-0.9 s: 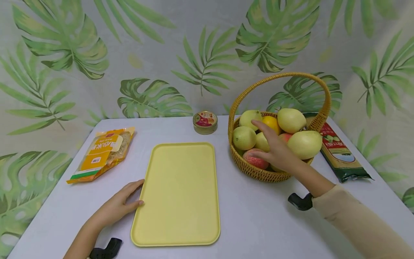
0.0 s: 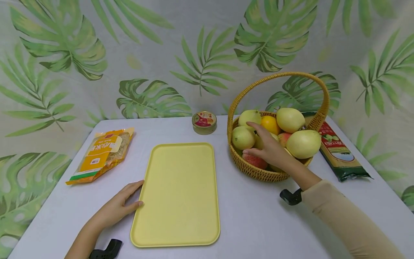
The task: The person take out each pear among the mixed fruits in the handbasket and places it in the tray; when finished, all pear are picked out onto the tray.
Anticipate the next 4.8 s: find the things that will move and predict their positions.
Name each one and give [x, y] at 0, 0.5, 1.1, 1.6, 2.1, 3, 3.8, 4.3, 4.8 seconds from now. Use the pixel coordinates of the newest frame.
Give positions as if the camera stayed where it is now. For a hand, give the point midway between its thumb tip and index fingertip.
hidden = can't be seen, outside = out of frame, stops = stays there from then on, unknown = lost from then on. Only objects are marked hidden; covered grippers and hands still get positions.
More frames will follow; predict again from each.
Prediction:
pale green pear: [243, 137] [243, 137] [243, 137] [250, 138] [224, 148] [179, 149] stops
right hand: [247, 137] [245, 137] [244, 137] [253, 137] [230, 147] [184, 143] [183, 144] [211, 140] [279, 135]

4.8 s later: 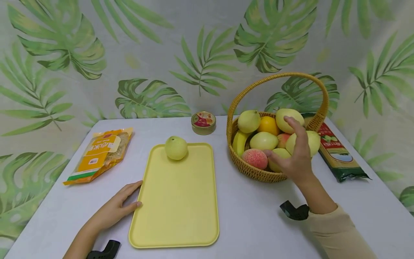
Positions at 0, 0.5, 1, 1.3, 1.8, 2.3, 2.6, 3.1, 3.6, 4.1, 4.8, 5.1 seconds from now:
pale green pear: [303, 144] [303, 144] [303, 144] [303, 144] [303, 145] [303, 145] [303, 144] [301, 138] [245, 149] [203, 147] [196, 146] [194, 146]
right hand: [279, 136] [305, 133] [310, 132] [311, 134] [311, 136] [309, 139] [309, 139] [303, 135] [246, 148] [203, 143] [197, 142] [196, 142]

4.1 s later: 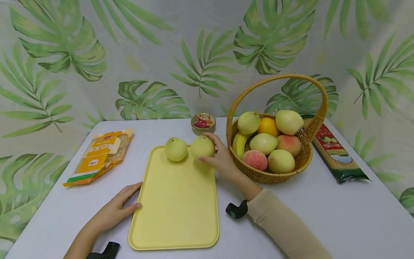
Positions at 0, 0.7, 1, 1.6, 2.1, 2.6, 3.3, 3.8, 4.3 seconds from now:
pale green pear: [202, 148] [196, 147] stops
right hand: [203, 144] [197, 143] [196, 144] [201, 143] [253, 149] [280, 153] [284, 152] [281, 153] [276, 156]

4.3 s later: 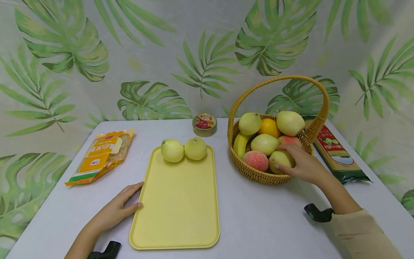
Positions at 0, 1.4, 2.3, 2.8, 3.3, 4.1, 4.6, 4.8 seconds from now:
pale green pear: [281, 162] [259, 155] [180, 166] [176, 171] [173, 170] stops
right hand: [277, 157] [261, 151] [181, 159] [177, 163] [177, 165] [204, 156] [260, 143] [269, 141]

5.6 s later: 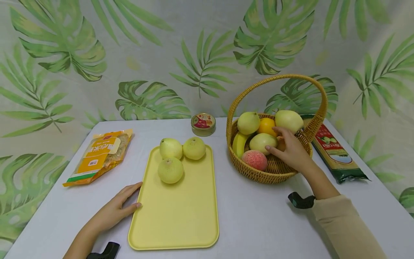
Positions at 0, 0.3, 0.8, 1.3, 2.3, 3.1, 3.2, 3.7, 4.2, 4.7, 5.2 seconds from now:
pale green pear: [263, 144] [263, 144] [263, 144] [258, 142] [258, 143] [262, 139] [263, 138] [263, 140] [219, 158] [200, 168] [197, 168]
right hand: [271, 138] [270, 138] [269, 140] [262, 138] [258, 138] [264, 134] [265, 133] [266, 135] [219, 155] [200, 163] [197, 163]

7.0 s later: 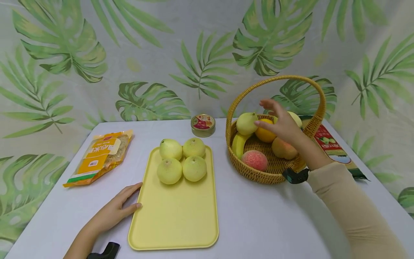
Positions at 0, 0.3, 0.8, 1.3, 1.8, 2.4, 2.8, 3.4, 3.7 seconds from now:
pale green pear: [247, 124] [247, 124] [247, 124] [247, 124] [248, 124] [257, 119] [260, 132] [200, 183] [180, 199]
right hand: [260, 111] [260, 110] [254, 115] [250, 118] [250, 120] [259, 114] [261, 127] [202, 178] [182, 194]

